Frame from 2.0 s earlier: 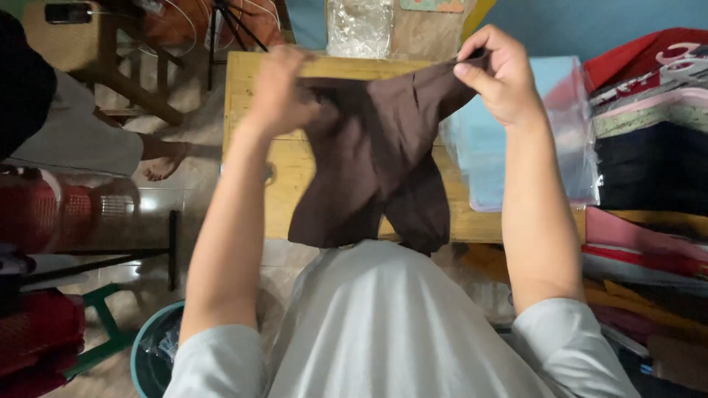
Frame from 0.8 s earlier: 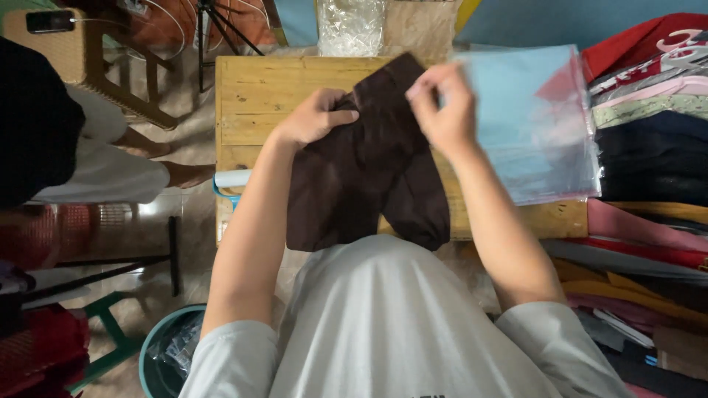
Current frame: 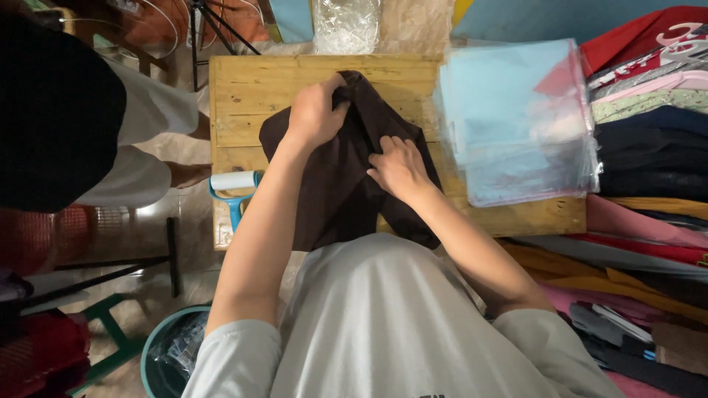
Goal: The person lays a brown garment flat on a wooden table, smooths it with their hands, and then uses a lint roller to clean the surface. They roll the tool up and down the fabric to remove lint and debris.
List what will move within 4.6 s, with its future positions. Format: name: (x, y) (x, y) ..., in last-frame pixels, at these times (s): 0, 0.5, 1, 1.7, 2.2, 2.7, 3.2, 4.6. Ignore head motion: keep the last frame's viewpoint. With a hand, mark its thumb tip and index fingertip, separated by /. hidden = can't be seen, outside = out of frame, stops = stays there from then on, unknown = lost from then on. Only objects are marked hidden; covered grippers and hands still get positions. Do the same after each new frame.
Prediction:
dark brown trousers: (354, 166) (354, 167) (361, 164) (359, 161) (359, 176) (363, 179) (369, 186) (368, 173)
left hand: (344, 106)/(344, 91) (346, 109)/(342, 95) (368, 175)/(354, 184) (357, 185)/(353, 188) (362, 211)/(350, 214) (320, 165)/(302, 151) (303, 161)/(303, 143) (234, 123)/(235, 118)
right hand: (370, 174)/(374, 163) (372, 165)/(374, 167) (366, 159)/(364, 161) (368, 139)/(371, 140) (376, 134)/(401, 106) (382, 183)/(409, 178) (411, 166)/(405, 139) (470, 107)/(501, 110)

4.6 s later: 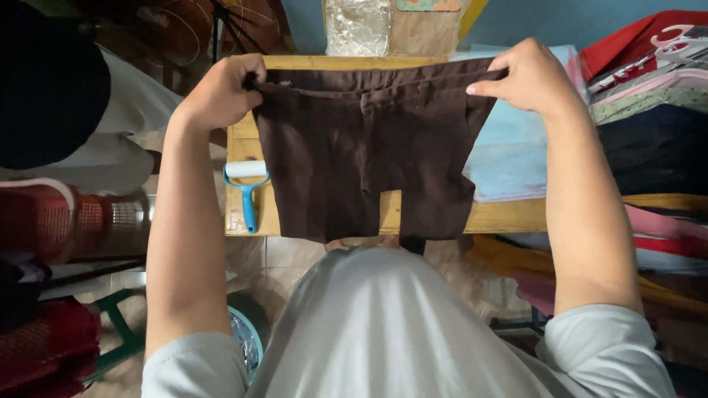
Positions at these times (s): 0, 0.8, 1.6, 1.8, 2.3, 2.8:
dark brown trousers: (374, 149) (372, 149) (368, 171) (369, 174) (370, 161) (375, 157)
left hand: (252, 98)/(254, 91) (266, 82)/(247, 94) (307, 109)/(302, 112) (311, 116)/(302, 117) (301, 92)/(293, 98) (305, 109)/(273, 104)
right hand: (470, 89)/(499, 92) (473, 68)/(510, 77) (432, 112)/(435, 110) (429, 132)/(427, 131) (436, 89)/(462, 98) (469, 79)/(465, 85)

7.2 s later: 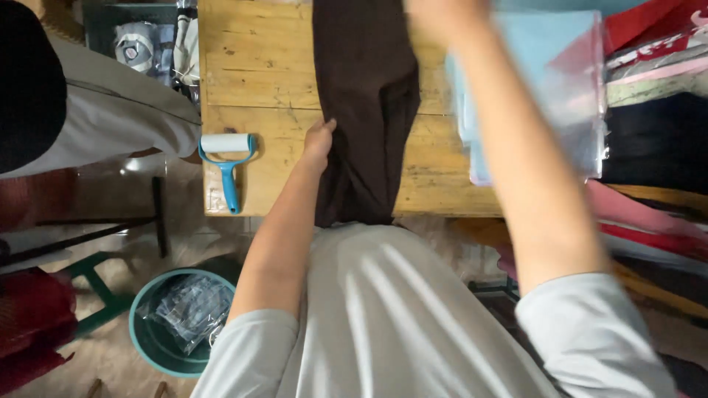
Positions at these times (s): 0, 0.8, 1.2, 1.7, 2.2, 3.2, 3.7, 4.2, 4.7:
dark brown trousers: (365, 102) (361, 101) (356, 107) (358, 110) (359, 111) (363, 115) stops
left hand: (335, 119)/(334, 121) (332, 137)/(330, 136) (318, 138)/(321, 141) (330, 145)/(330, 148) (320, 144)/(323, 147) (327, 164)/(328, 170) (329, 182)/(327, 171) (311, 192)/(308, 189) (319, 228)/(321, 216)
right hand: (393, 4)/outside (351, 175)/(359, 164) (355, 191)/(362, 180) (364, 175)/(368, 173) (377, 158)/(378, 154) (386, 167)/(387, 175) (382, 175)/(386, 165) (389, 172)/(397, 165) (384, 182)/(386, 169)

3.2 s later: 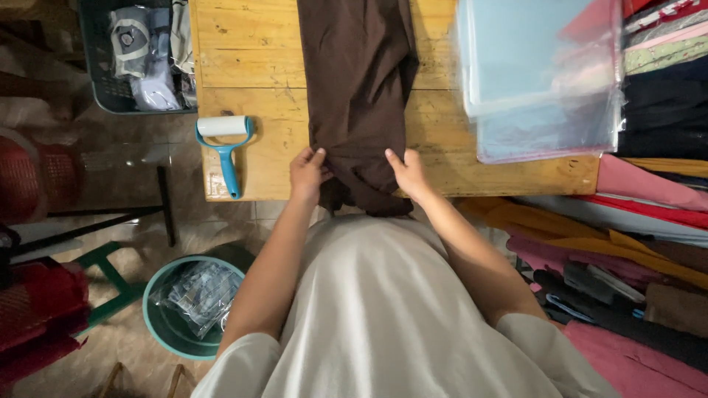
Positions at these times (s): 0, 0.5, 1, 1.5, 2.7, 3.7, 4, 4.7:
dark brown trousers: (358, 97) (355, 102) (356, 100) (358, 102) (358, 100) (366, 90) (366, 86) (369, 66)
left hand: (324, 150)/(325, 156) (325, 168)/(323, 158) (308, 180)/(305, 176) (319, 215)/(321, 204) (322, 208)/(319, 200) (311, 90)/(310, 94) (325, 77)/(327, 75) (332, 35)/(335, 31)
right hand: (385, 151)/(386, 159) (379, 159)/(382, 149) (386, 155)/(394, 149) (383, 167)/(384, 153) (402, 210)/(405, 201) (419, 99)/(415, 96) (423, 101)/(422, 99) (437, 80)/(424, 60)

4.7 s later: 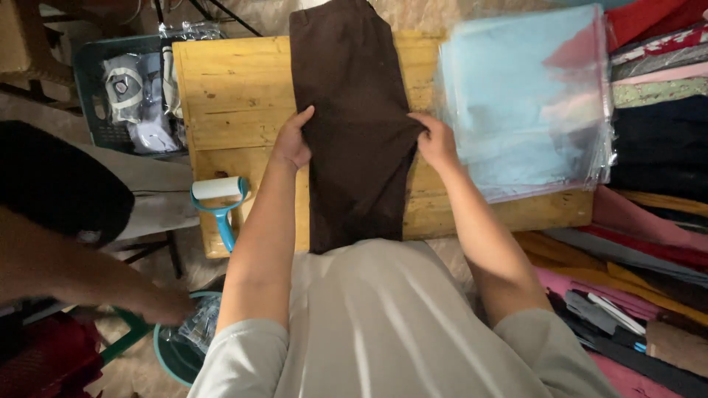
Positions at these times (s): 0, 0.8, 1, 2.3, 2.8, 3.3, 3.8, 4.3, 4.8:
dark brown trousers: (356, 127) (358, 128) (359, 129) (355, 153) (356, 153) (354, 147) stops
left hand: (317, 105)/(320, 99) (320, 101)/(316, 107) (329, 135)/(320, 137) (330, 214)/(323, 210) (308, 104)/(295, 117) (301, 77)/(298, 77) (311, 77)/(309, 84) (309, 77)/(299, 90) (314, 124)/(309, 113)
right hand: (425, 133)/(410, 115) (421, 131)/(417, 120) (422, 134)/(416, 126) (407, 169)/(412, 161) (406, 171)/(408, 165) (403, 166)/(409, 162) (356, 69)/(356, 31) (371, 39)/(374, 30) (393, 160)/(402, 156)

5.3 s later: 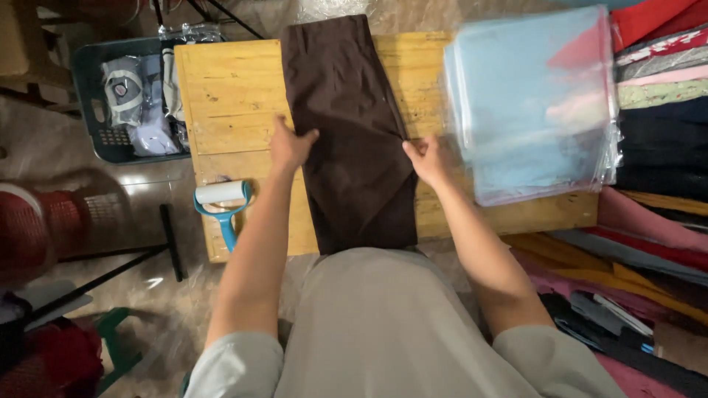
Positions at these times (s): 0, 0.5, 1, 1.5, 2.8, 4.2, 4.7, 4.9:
dark brown trousers: (356, 138) (353, 145) (355, 152) (354, 154) (355, 147) (353, 156) (349, 153) (348, 144)
left hand: (317, 134)/(286, 119) (314, 196)/(314, 204) (319, 204)/(301, 203) (326, 237)/(318, 237) (330, 224)/(323, 223) (321, 243)/(315, 237) (318, 235)/(311, 232) (314, 221)/(309, 217)
right hand: (404, 145)/(418, 147) (403, 202)/(408, 205) (398, 242)/(397, 234) (397, 225)/(411, 220) (402, 214)/(410, 208) (404, 194)/(411, 176) (344, 176)/(347, 140) (339, 147)/(345, 110)

